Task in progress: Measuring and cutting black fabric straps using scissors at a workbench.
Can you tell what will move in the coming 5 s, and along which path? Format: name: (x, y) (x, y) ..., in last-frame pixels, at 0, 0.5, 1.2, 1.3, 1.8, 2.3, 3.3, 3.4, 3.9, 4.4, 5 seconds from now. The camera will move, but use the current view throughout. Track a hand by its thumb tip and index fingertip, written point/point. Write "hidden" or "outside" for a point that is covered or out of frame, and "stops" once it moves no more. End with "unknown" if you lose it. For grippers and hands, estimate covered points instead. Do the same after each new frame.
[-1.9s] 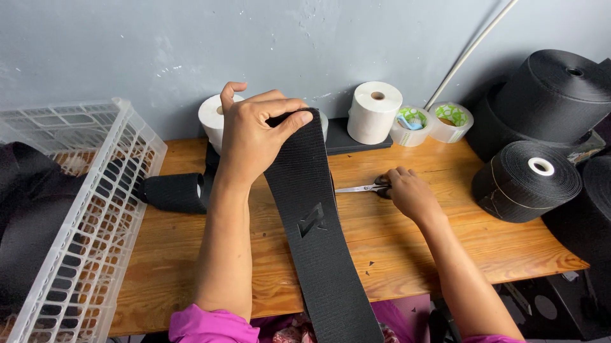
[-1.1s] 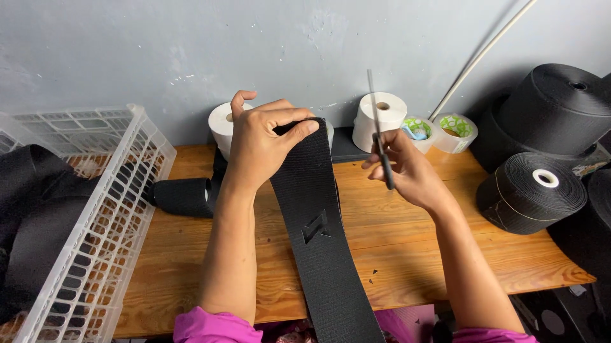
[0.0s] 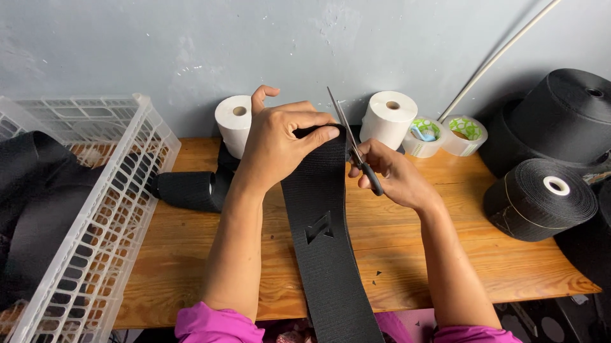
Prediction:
black-handled scissors: (356, 150) (356, 150) (359, 152) (359, 152) (360, 153) (362, 154) (363, 154) (364, 155) (366, 155) (365, 156) (403, 140)
left hand: (339, 130)/(339, 123) (337, 131)/(338, 124) (339, 133)/(339, 127) (337, 132)/(340, 127) (338, 134)/(339, 129) (339, 135)/(340, 132) (342, 137)/(341, 138) (342, 138)/(341, 138) (345, 141)/(344, 140) stops
right hand: (355, 187)/(354, 164) (351, 188)/(356, 163) (350, 186)/(364, 164) (350, 184)/(364, 164) (350, 183)/(368, 164) (354, 185)/(374, 167) (354, 187)/(374, 166) (356, 187)/(375, 166) (357, 190)/(374, 167) (359, 188)/(380, 170) (386, 171)/(396, 166)

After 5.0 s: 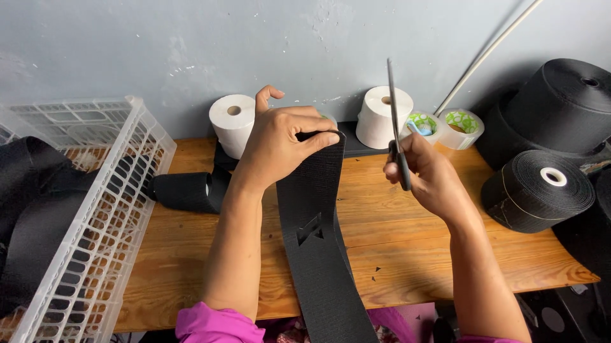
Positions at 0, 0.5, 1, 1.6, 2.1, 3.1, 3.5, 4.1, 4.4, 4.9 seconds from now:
stacked black fabric straps with logo: (310, 231) (317, 232) (319, 231) (328, 226) (318, 223) (326, 218) (323, 220) (318, 225) (311, 229) (311, 227)
black-handled scissors: (397, 135) (387, 197) (380, 195) stops
left hand: (339, 137)/(339, 133) (342, 139)/(345, 133) (343, 139)/(345, 132) (330, 119)/(328, 112) (312, 115)/(291, 75) (311, 102)/(308, 121) (314, 103)/(303, 129) (334, 116)/(330, 127) (342, 131)/(344, 127) (344, 124)/(345, 124)
right hand: (381, 167)/(391, 162) (399, 210)/(404, 196) (389, 205)/(388, 188) (333, 122)/(340, 120) (347, 104)/(350, 105) (374, 97)/(377, 101) (373, 100)/(376, 104) (366, 113)/(373, 89) (346, 117)/(349, 116) (353, 112)/(354, 113)

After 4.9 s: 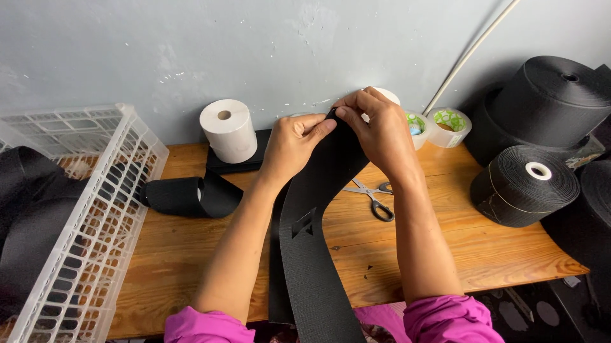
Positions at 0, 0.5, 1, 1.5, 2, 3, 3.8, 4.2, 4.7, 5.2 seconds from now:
stacked black fabric straps with logo: (303, 224) (301, 225) (301, 224) (285, 224) (279, 225) (279, 224) (288, 223) stops
black-handled scissors: (371, 193) (371, 193) (371, 193) (371, 193) (373, 194) (401, 189) (402, 195) (397, 198) stops
left hand: (332, 122)/(333, 122) (334, 136)/(334, 131) (337, 124)/(338, 126) (337, 129)/(338, 123) (338, 135)/(338, 128) (340, 140)/(341, 133) (365, 181)/(373, 173) (366, 188)/(373, 181) stops
right hand: (339, 110)/(341, 110) (344, 110)/(345, 111) (346, 110)/(347, 111) (347, 110)/(346, 105) (384, 208)/(384, 198) (407, 201)/(408, 192) (399, 228)/(410, 201) (392, 231)/(403, 206) stops

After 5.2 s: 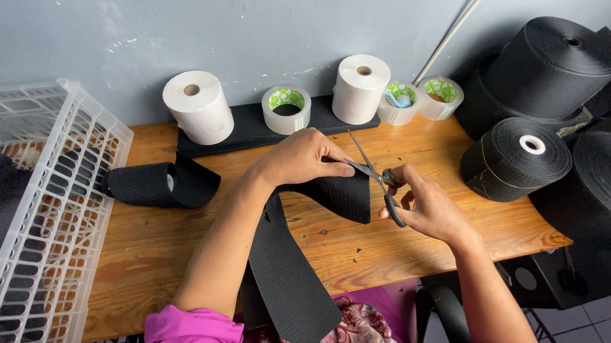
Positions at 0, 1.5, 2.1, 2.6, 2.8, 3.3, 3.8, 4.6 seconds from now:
stacked black fabric straps with logo: (268, 213) (270, 215) (271, 216) (272, 217) (272, 217) (271, 217) (269, 213) (285, 194)
black-handled scissors: (382, 181) (380, 190) (384, 194) (385, 195) (384, 195) (385, 196) (396, 174) (366, 181)
left hand: (354, 173)/(359, 168) (353, 180)/(360, 172) (354, 184)/(361, 177) (355, 187)/(365, 178) (354, 187)/(363, 178) (356, 186)/(364, 178) (349, 171)/(358, 162) (291, 82)/(296, 73)
right hand: (375, 215)/(389, 186) (377, 221)/(391, 200) (381, 225)/(396, 202) (388, 226)/(403, 201) (386, 226)/(403, 203) (384, 220)/(398, 204) (398, 195)/(413, 185) (386, 198)/(387, 191)

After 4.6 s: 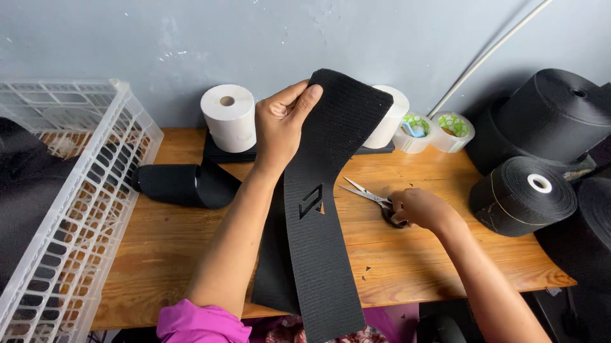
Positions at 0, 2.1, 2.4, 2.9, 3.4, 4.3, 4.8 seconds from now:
stacked black fabric straps with logo: (310, 202) (378, 99) (311, 127) (316, 190) (331, 211) (325, 217) (321, 223)
left hand: (328, 102)/(332, 94) (237, 76)/(217, 55) (197, 64)/(182, 54) (286, 110)/(282, 88) (328, 142)/(333, 119) (322, 128)/(321, 122) (305, 133)/(312, 128)

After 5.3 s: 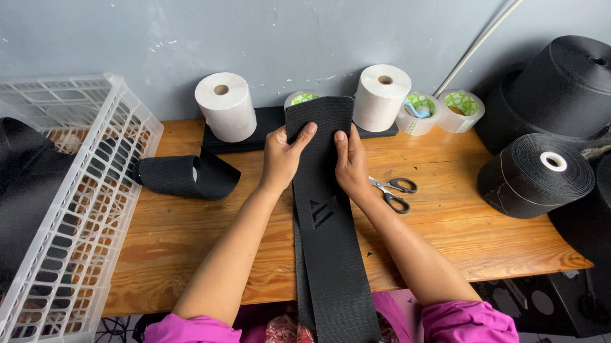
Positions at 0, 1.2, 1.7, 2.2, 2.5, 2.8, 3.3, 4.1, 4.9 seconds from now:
black-handled scissors: (385, 189) (385, 189) (380, 186) (384, 189) (392, 184) (396, 130) (373, 123) (386, 124) (366, 136)
left hand: (311, 123)/(311, 133) (313, 125)/(310, 128) (312, 125)/(310, 127) (312, 126)/(310, 127) (313, 126)/(310, 127) (312, 127)/(310, 128) (314, 128)/(311, 131) (316, 133)/(313, 134) (322, 137)/(321, 138)
right hand: (340, 125)/(332, 129) (365, 115)/(354, 107) (399, 192)/(403, 185) (399, 205)/(407, 190) (404, 200)/(411, 192) (390, 156)/(389, 149) (362, 154)/(380, 117) (368, 156)/(378, 125) (361, 162)/(364, 147)

